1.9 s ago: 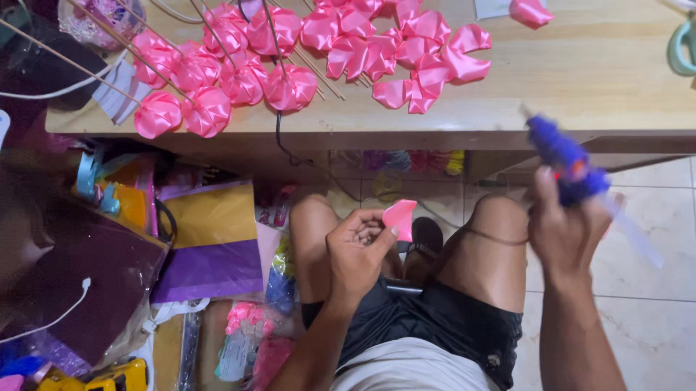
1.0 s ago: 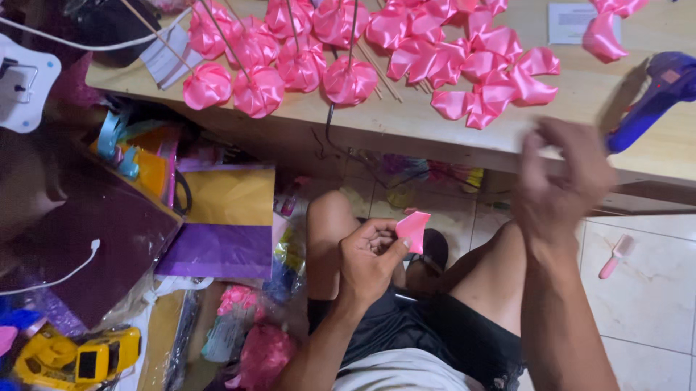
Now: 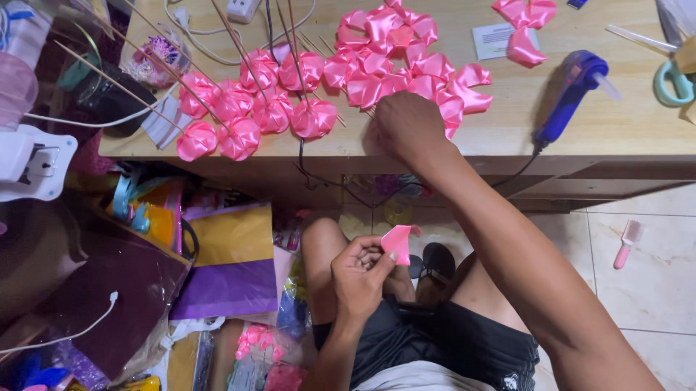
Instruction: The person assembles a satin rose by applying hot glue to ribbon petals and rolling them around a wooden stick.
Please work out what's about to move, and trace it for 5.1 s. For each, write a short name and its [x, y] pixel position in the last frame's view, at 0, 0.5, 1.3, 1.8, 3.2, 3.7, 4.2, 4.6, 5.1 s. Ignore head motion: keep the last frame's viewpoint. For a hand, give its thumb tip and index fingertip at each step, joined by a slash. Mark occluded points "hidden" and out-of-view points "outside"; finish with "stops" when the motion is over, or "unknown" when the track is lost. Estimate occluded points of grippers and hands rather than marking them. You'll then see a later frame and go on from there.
pink satin petal: [397, 243] [394, 245] [392, 245] [389, 244] [383, 240] [381, 238] [386, 236] [397, 240] [411, 251]
wooden stick: hidden hidden hidden hidden hidden hidden [521, 289] [447, 319] [471, 276]
left hand: [395, 253]/[385, 241] [392, 253]/[383, 241] [389, 253]/[379, 242] [388, 252]/[377, 241] [382, 247]/[370, 235] [380, 246]/[370, 236] [383, 244]/[379, 240] [394, 248]/[387, 243] [407, 257]/[401, 254]
right hand: [386, 139]/[390, 130] [385, 134]/[390, 121] [385, 135]/[391, 125] [386, 137]/[402, 133] [406, 157]/[403, 160] [437, 122]/[432, 118] [575, 228]/[572, 231] [445, 315]/[439, 309] [436, 274]/[434, 268]

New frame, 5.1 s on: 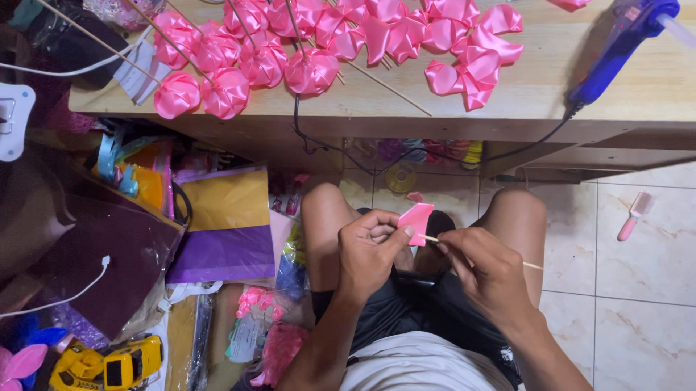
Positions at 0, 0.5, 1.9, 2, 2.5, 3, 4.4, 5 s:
wooden stick: [481, 252] [482, 259] [474, 259] [474, 260] [462, 262] [463, 258] [458, 262] [459, 267]
left hand: [412, 229]/[405, 225] [414, 231]/[407, 228] [421, 241]/[409, 214] [418, 239]/[406, 213] [408, 229]/[395, 214] [415, 228]/[400, 206] [419, 236]/[399, 214] [419, 239]/[399, 218]
right hand: [443, 248]/[441, 242] [446, 260]/[445, 252] [446, 255]/[437, 242] [445, 256]/[435, 242] [440, 255]/[428, 244] [442, 250]/[433, 239] [437, 244]/[425, 250] [433, 250]/[425, 249]

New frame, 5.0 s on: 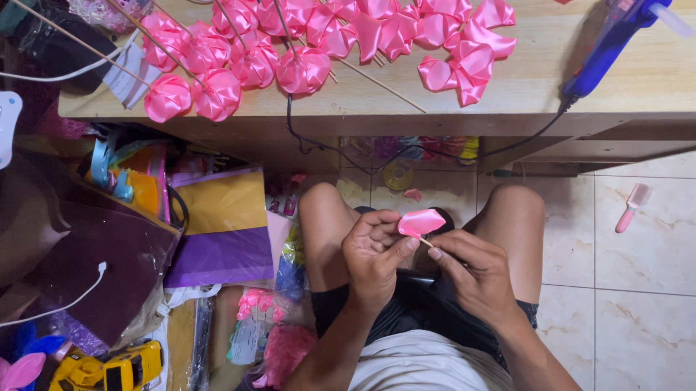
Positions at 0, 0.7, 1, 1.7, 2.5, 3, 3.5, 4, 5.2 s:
pink satin petal: [420, 223] [422, 229] [419, 234] [418, 246] [417, 246] [419, 245] [424, 258] [417, 257] [425, 255]
wooden stick: [457, 264] [461, 257] [461, 259] [458, 262] [451, 266] [436, 261] hidden hidden [435, 282]
left hand: [416, 237]/[395, 216] [419, 248]/[401, 220] [423, 249]/[402, 220] [427, 255]/[407, 229] [423, 258]/[413, 239] [428, 257]/[416, 238] [439, 264]/[433, 243] [412, 257]/[412, 237] [434, 264]/[441, 252]
right hand: [430, 248]/[422, 247] [438, 250]/[437, 246] [438, 252]/[432, 249] [442, 255]/[436, 253] [441, 259]/[432, 263] [434, 263]/[429, 258] [432, 265]/[423, 257] [426, 268]/[416, 263] [436, 273]/[421, 253]

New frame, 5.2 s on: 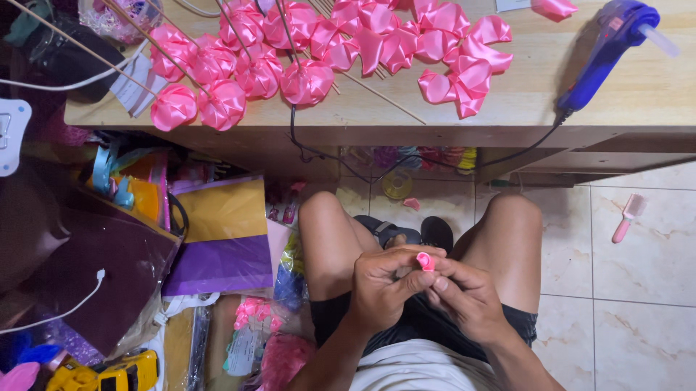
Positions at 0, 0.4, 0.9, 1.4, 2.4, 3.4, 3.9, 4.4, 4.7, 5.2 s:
blue hot glue gun: [608, 54] [608, 54] [608, 54] [608, 54] [608, 54] [608, 54] [608, 54] [631, 89] [515, 223] [470, 268]
pink satin petal: [425, 262] [418, 254] [421, 263] [423, 275] [387, 231] [386, 249] [351, 244] [348, 244] [349, 238] [343, 239]
wooden stick: [435, 289] [435, 302] [436, 320] [432, 322] [413, 278] [396, 270] [387, 266] [383, 265] hidden hidden
pink satin petal: [471, 74] [471, 74] [471, 74] [471, 74] [471, 74] [451, 215] [406, 219] [402, 220] [401, 214] [391, 211]
left hand: [434, 271]/[441, 259] [433, 266]/[440, 262] [431, 276]/[436, 283] [434, 290]/[444, 288] [401, 243]/[402, 245] [435, 253]/[426, 237] [396, 230]/[397, 227] [399, 234]/[391, 221] [399, 229]/[389, 212] [390, 225]/[380, 209]
right hand: [436, 280]/[421, 260] [431, 281]/[416, 266] [427, 296]/[428, 308] [429, 307]/[416, 300] [436, 230]/[431, 217] [466, 215]/[465, 215] [564, 110]/[595, 95] [584, 115]/[595, 101] [492, 238]/[491, 238] [458, 283]/[455, 274]

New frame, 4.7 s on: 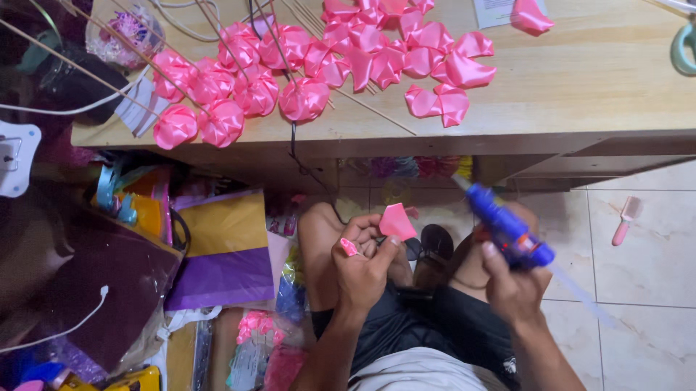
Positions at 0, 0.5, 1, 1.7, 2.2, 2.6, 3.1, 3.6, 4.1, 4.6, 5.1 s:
blue hot glue gun: [509, 228] [466, 274] [466, 272] [479, 266] [468, 275] [494, 255] [603, 62] [572, 73] stops
pink satin petal: [348, 247] [342, 248] [347, 254] [368, 268] [359, 264] [339, 256] [365, 263] [380, 260] [613, 243] [434, 237] [412, 253]
pink satin petal: [397, 223] [388, 219] [393, 223] [409, 235] [401, 227] [392, 226] [417, 243] [415, 239] [397, 233] [401, 229] [408, 236]
left hand: [396, 237]/[386, 221] [387, 234]/[377, 218] [392, 239]/[385, 218] [403, 248]/[400, 231] [396, 240]/[392, 225] [390, 241]/[382, 222] [411, 257]/[410, 244] [407, 253]/[408, 245] [392, 246]/[396, 239] [397, 241]/[401, 231] [403, 255]/[406, 235]
right hand: [487, 243]/[487, 243] [456, 288]/[453, 280] [455, 285]/[452, 280] [465, 277]/[461, 275] [457, 289]/[456, 285] [483, 269]/[491, 264] [571, 88]/[592, 64] [473, 205]/[477, 198] [570, 241]/[560, 235] [443, 253]/[438, 231] [422, 260]/[420, 257]

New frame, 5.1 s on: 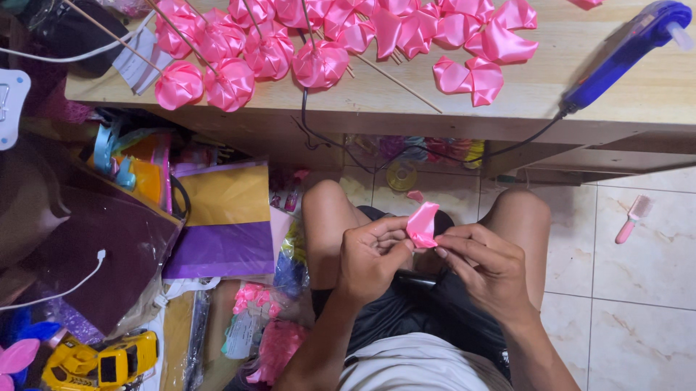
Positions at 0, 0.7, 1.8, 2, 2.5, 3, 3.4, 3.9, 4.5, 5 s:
pink satin petal: [424, 241] [420, 236] [421, 233] [420, 233] [421, 235] [428, 257] [428, 263] [431, 260] [448, 258] [450, 246]
wooden stick: hidden [437, 250] [438, 251] [439, 251] [439, 251] [444, 269] [448, 283] [453, 301] hidden hidden
pink satin petal: [422, 223] [426, 222] [426, 221] [424, 222] [431, 230] [435, 253] [432, 263] [432, 261] [448, 258] [450, 246]
left hand: [414, 242]/[419, 222] [433, 246]/[421, 220] [427, 245]/[420, 218] [428, 246]/[408, 202] [431, 248]/[418, 214] [441, 269]/[433, 240] [446, 282]/[435, 259] [436, 276]/[430, 247] [459, 269]/[462, 252] [461, 256]/[464, 246]
right hand: [435, 248]/[434, 246] [435, 248]/[431, 250] [436, 252]/[435, 245] [438, 253]/[435, 245] [439, 255]/[437, 248] [443, 266]/[436, 259] [445, 270]/[441, 278] [444, 275]/[439, 287] [452, 269]/[446, 261] [447, 262]/[436, 258]

